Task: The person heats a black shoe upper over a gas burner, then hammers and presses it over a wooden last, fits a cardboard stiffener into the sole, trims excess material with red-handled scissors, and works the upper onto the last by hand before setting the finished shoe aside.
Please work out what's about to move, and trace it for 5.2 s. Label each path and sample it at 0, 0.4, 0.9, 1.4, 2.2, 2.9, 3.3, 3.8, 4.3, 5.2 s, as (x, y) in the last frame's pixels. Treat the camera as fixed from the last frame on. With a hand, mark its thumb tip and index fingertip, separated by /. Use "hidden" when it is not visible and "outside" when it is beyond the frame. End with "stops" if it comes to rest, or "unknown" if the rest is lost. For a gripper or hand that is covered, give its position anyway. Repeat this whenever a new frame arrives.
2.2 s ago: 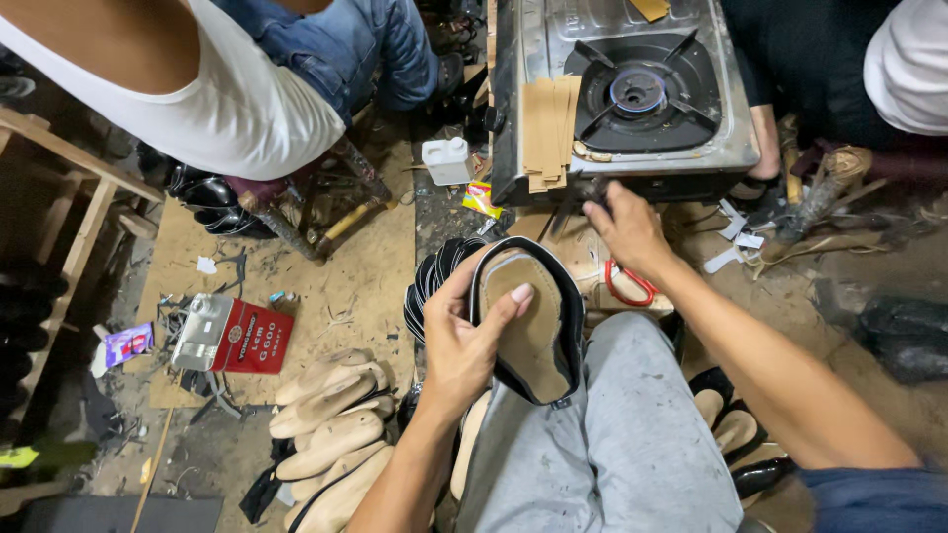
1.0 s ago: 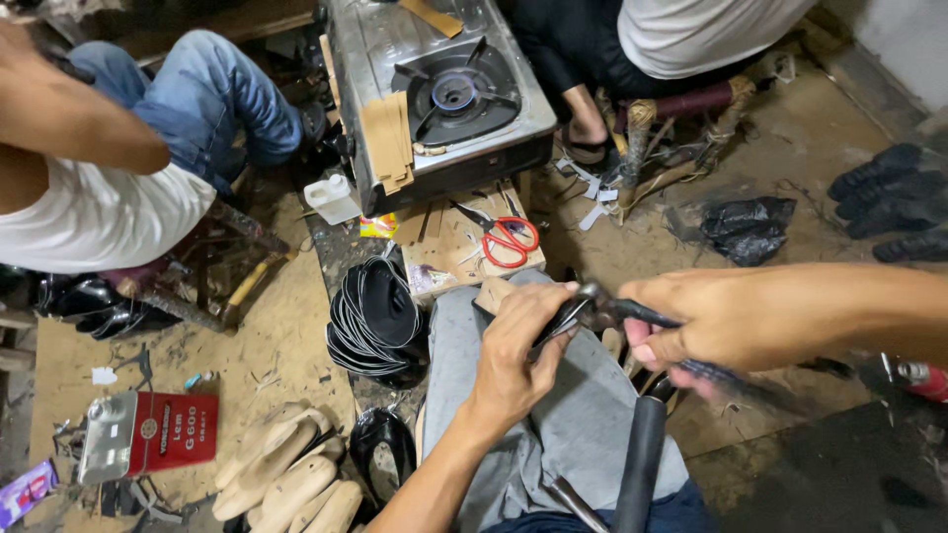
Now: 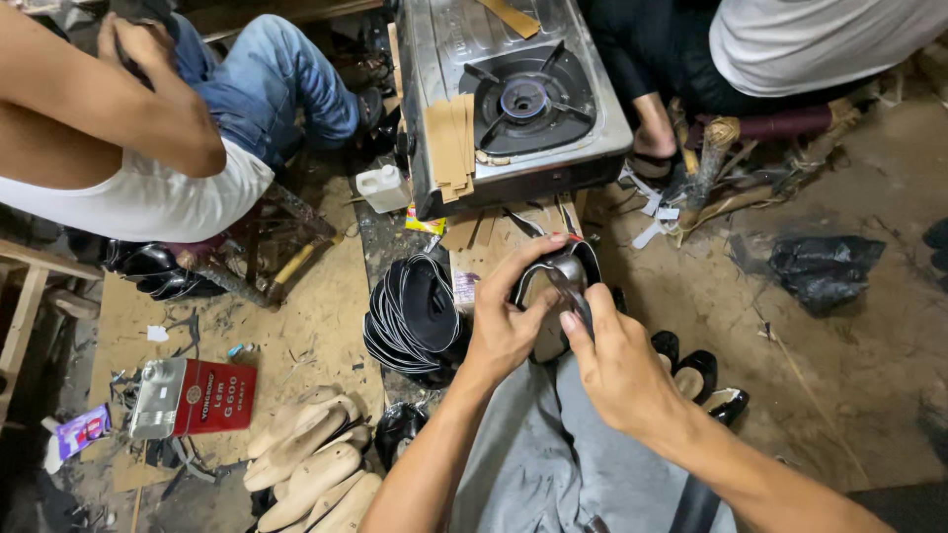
black shoe upper on wooden last: (554, 301) (554, 296) (547, 309) (533, 310) (562, 408) stops
metal lasting pliers with dark handles: (576, 301) (571, 311) (564, 344) (605, 397) (578, 361) (610, 360) (577, 331) (597, 304) (582, 240) (602, 371)
left hand: (557, 293)/(560, 242) (549, 288)/(560, 242) (545, 309)/(553, 254) (521, 274)/(521, 228) (570, 368)/(564, 318) stops
right hand: (568, 315)/(583, 315) (562, 307)/(579, 306) (563, 330)/(580, 319) (587, 376)/(600, 369) (591, 370)/(600, 353) (627, 367)/(631, 377) (571, 335)/(588, 324) (608, 323)/(623, 312) (597, 266)/(607, 270) (612, 364)/(607, 346)

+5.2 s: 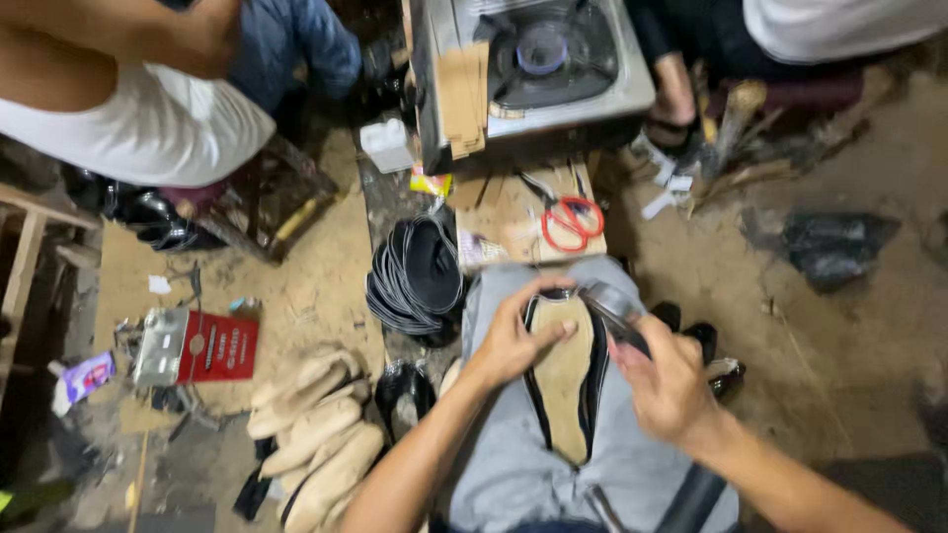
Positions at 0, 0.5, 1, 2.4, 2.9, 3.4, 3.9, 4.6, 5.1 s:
black shoe upper on wooden last: (564, 373) (547, 365) (580, 307) (586, 473) (590, 484) (574, 350) (569, 313) (542, 326) (562, 299)
metal lasting pliers with dark handles: (622, 326) (592, 437) outside outside outside outside (643, 462) (676, 392) (641, 315)
left hand: (574, 328)/(566, 284) (535, 330)/(531, 285) (540, 311)/(530, 258) (533, 440)/(533, 426) (534, 441)/(556, 434) (568, 408)/(548, 389) (582, 317)/(577, 275) (577, 351)/(588, 311) (573, 315)/(583, 273)
right hand: (618, 330)/(614, 313) (671, 406)/(665, 382) (605, 443)/(647, 361) (638, 428)/(643, 421) (640, 435)/(650, 436) (585, 460)/(579, 436) (613, 450)/(601, 434) (629, 393)/(641, 384) (600, 351)/(614, 339)

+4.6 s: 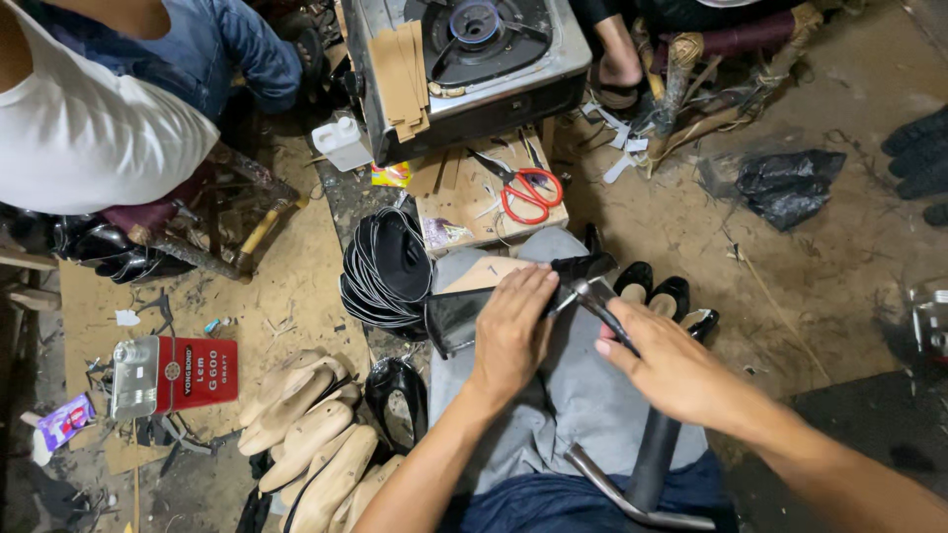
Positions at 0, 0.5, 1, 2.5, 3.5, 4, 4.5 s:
black shoe upper on wooden last: (511, 296) (528, 267) (528, 272) (519, 284) (524, 270) (524, 268) (542, 275)
metal lasting pliers with dark handles: (604, 315) (574, 273) (602, 265) (531, 357) (507, 325) (539, 337) (528, 471)
left hand: (549, 316)/(552, 274) (540, 281)/(545, 239) (563, 271)/(560, 227) (478, 340)/(473, 311) (480, 291)/(474, 267) (483, 315)/(474, 258) (488, 345)/(484, 298)
right hand: (604, 349)/(615, 339) (572, 314)/(584, 301) (587, 287)/(593, 293) (541, 376)/(543, 366) (520, 348)/(528, 331) (534, 337)/(525, 331) (605, 309)/(603, 292)

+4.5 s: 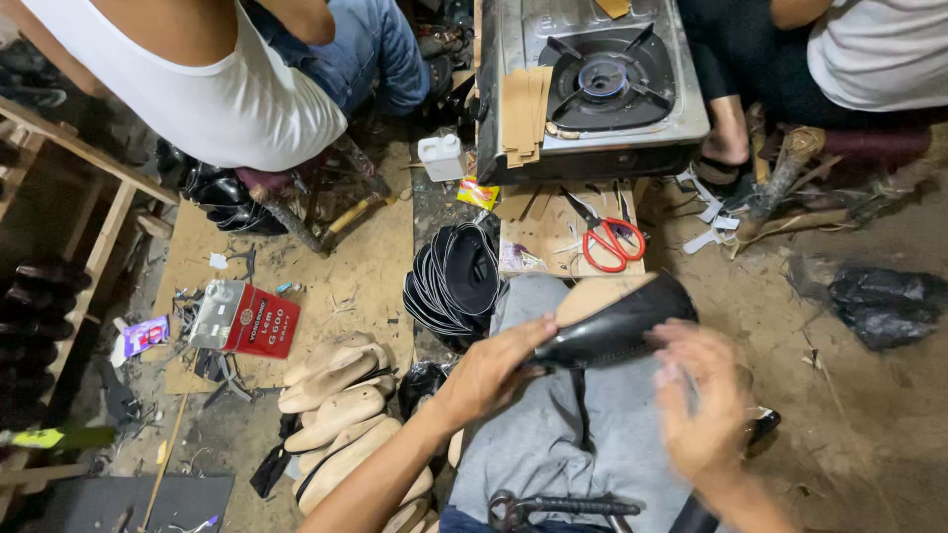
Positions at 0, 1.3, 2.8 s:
black shoe upper on wooden last: (610, 321) (680, 181) (672, 35)
left hand: (540, 374)/(550, 327) (606, 462)/(616, 457) (590, 435)/(605, 428)
right hand: (669, 370)/(672, 353) (703, 207)/(708, 177) (683, 6)/(687, 9)

